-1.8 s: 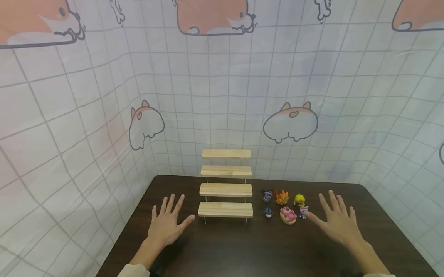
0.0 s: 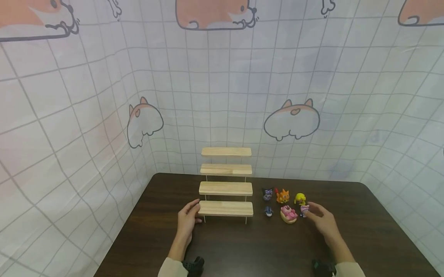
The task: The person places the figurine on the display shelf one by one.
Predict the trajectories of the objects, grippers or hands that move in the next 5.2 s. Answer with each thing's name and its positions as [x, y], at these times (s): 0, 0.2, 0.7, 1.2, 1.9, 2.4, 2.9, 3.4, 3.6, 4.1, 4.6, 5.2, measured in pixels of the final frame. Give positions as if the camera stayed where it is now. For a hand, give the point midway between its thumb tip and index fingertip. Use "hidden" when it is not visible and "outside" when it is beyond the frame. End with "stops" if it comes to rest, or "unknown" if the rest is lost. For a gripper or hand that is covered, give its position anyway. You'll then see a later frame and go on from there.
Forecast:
small pink and white figurine: [305, 210] [305, 210] [304, 210] [305, 210] [307, 211] [307, 210] [298, 207] [282, 205] [275, 203] [254, 199] [237, 193] [220, 186]
right hand: [302, 203] [301, 204] [301, 205] [302, 205] [302, 205] [303, 204] [295, 201] [280, 199] [273, 198] [252, 195] [235, 188] [219, 182]

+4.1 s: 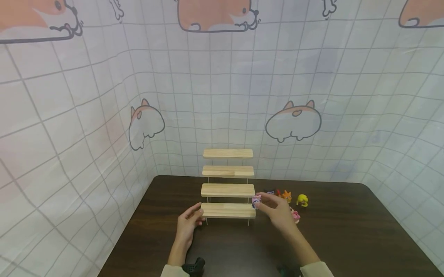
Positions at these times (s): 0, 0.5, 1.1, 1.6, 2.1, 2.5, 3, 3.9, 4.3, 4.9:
small pink and white figurine: [257, 201] [240, 194] [223, 187] [214, 185] stops
right hand: [254, 197] [238, 190] [221, 183] [214, 180] [212, 180] [211, 180] [210, 180] [211, 179] [218, 183] [242, 198]

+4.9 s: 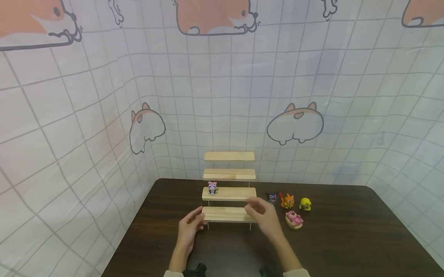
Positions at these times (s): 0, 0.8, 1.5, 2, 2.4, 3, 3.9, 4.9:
right hand: [243, 201] [269, 197] [287, 195] [294, 199] [296, 204] [291, 211] stops

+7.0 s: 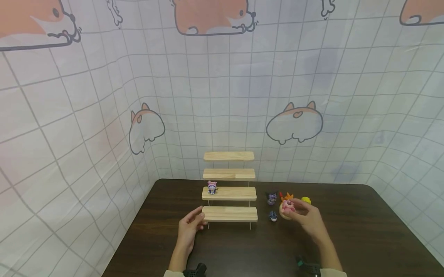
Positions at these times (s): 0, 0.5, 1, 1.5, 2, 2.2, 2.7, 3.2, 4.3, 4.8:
pink bear figurine in basket: [287, 209] [277, 207] [261, 206] [247, 200] [239, 193] [236, 191] [233, 190] [232, 189] stops
right hand: [284, 203] [274, 200] [257, 202] [244, 196] [235, 187] [233, 185] [230, 184] stops

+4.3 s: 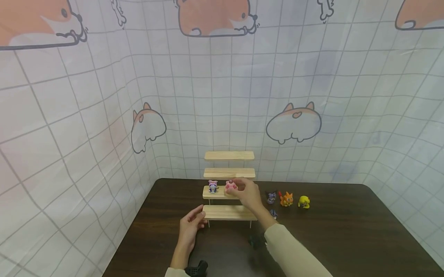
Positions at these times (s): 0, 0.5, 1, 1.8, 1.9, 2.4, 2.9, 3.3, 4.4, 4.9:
right hand: [229, 182] [228, 182] [229, 182] [243, 188] [248, 189] [273, 197] [278, 202] [276, 205] [270, 209] [269, 209]

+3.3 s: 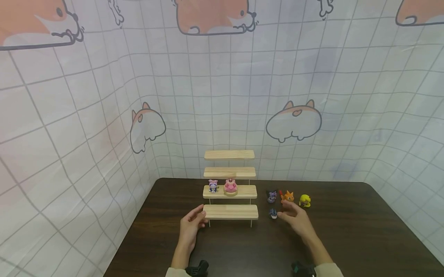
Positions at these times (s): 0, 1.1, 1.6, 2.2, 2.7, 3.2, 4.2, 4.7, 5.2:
small dark blue figurine: [273, 214] [273, 212] [273, 212] [274, 212] [274, 210] [271, 209] [259, 196] [253, 189] [249, 187]
right hand: [277, 204] [270, 208] [270, 208] [271, 208] [270, 207] [268, 205] [256, 192] [250, 186] [247, 184]

